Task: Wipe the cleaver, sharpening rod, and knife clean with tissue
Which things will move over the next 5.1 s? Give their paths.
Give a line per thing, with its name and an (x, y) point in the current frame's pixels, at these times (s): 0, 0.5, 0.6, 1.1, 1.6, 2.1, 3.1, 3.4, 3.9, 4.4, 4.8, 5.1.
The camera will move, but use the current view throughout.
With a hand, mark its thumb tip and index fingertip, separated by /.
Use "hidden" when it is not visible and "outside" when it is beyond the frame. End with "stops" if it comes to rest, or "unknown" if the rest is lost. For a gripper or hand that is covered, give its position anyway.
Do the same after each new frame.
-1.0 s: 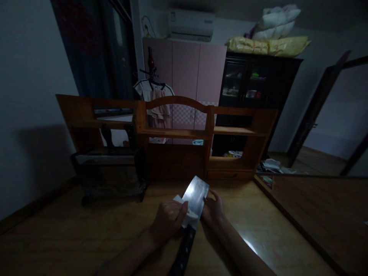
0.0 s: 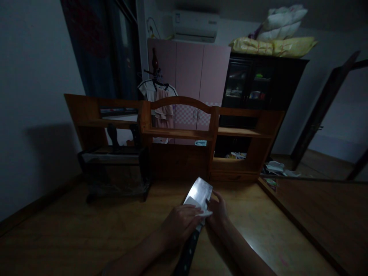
steel cleaver with black handle: (196, 212) (195, 214) (195, 215) (195, 215) (194, 215) (194, 214) (191, 224) (189, 228) (188, 229) stops
white tissue: (197, 209) (195, 201) (194, 200) (187, 195) (193, 198) (190, 194) (189, 190) stops
left hand: (199, 219)/(210, 215) (198, 213)/(208, 211) (197, 212)/(206, 210) (192, 209)/(197, 197) (195, 213)/(205, 201) (194, 209)/(199, 196) (191, 206)/(196, 192) (190, 204)/(194, 191) (191, 203)/(194, 190) unknown

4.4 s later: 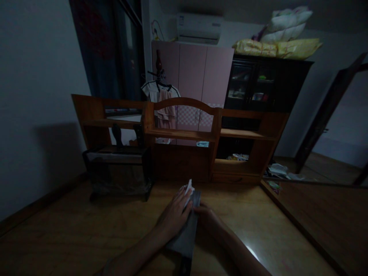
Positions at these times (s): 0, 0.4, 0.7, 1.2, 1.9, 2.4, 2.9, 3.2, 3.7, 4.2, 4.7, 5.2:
right hand: (193, 209)/(190, 199) (193, 210)/(191, 202) (193, 209)/(191, 203) (194, 208)/(192, 205) (198, 201)/(194, 201) (195, 204)/(191, 202) unknown

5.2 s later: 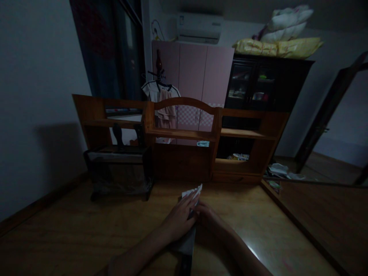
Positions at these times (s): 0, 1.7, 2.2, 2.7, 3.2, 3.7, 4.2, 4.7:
steel cleaver with black handle: (187, 232) hidden (196, 215) (194, 213) (200, 210) (198, 210) (203, 211) (202, 212)
white tissue: (193, 193) (184, 193) (193, 192) (204, 202) (191, 193) (209, 218) (196, 202) (208, 214)
left hand: (198, 213)/(202, 192) (192, 203)/(192, 190) (197, 208)/(199, 193) (210, 228)/(217, 209) (200, 210)/(206, 198) (206, 230)/(217, 227) (193, 207)/(201, 212) (204, 223)/(214, 231)

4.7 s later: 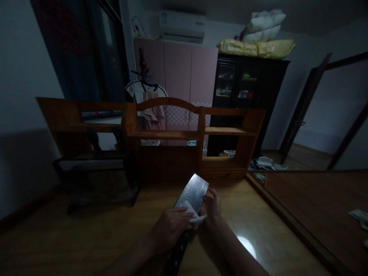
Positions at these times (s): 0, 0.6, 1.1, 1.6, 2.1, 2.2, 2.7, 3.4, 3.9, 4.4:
steel cleaver with black handle: (188, 212) (190, 210) (185, 212) (177, 229) (175, 230) (175, 231) (172, 235) (176, 231) stops
white tissue: (192, 213) (181, 200) (188, 203) (178, 196) (172, 194) (175, 193) (174, 192) (176, 194) (174, 195) (170, 195)
left hand: (188, 223)/(198, 229) (178, 208)/(188, 208) (188, 217)/(200, 207) (181, 209)/(188, 196) (180, 206)/(181, 190) (182, 208)/(184, 191) (181, 205)/(182, 189) (183, 208)/(185, 194) (181, 206)/(185, 194) (178, 204)/(179, 193)
right hand: (208, 189)/(204, 193) (208, 188)/(204, 191) (200, 189)/(198, 190) (187, 197)/(183, 200) (184, 198)/(181, 204) (184, 198)/(181, 204) (180, 202)/(178, 209) (186, 197)/(182, 204) stops

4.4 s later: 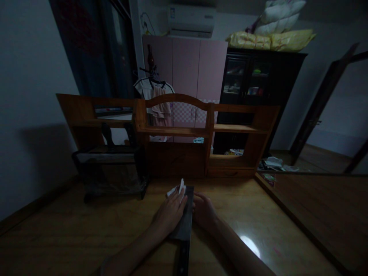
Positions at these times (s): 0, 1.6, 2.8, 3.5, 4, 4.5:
white tissue: (178, 190) (182, 192) (186, 194) stops
left hand: (186, 199)/(187, 189) (190, 207)/(191, 192) (192, 207)/(195, 194) stops

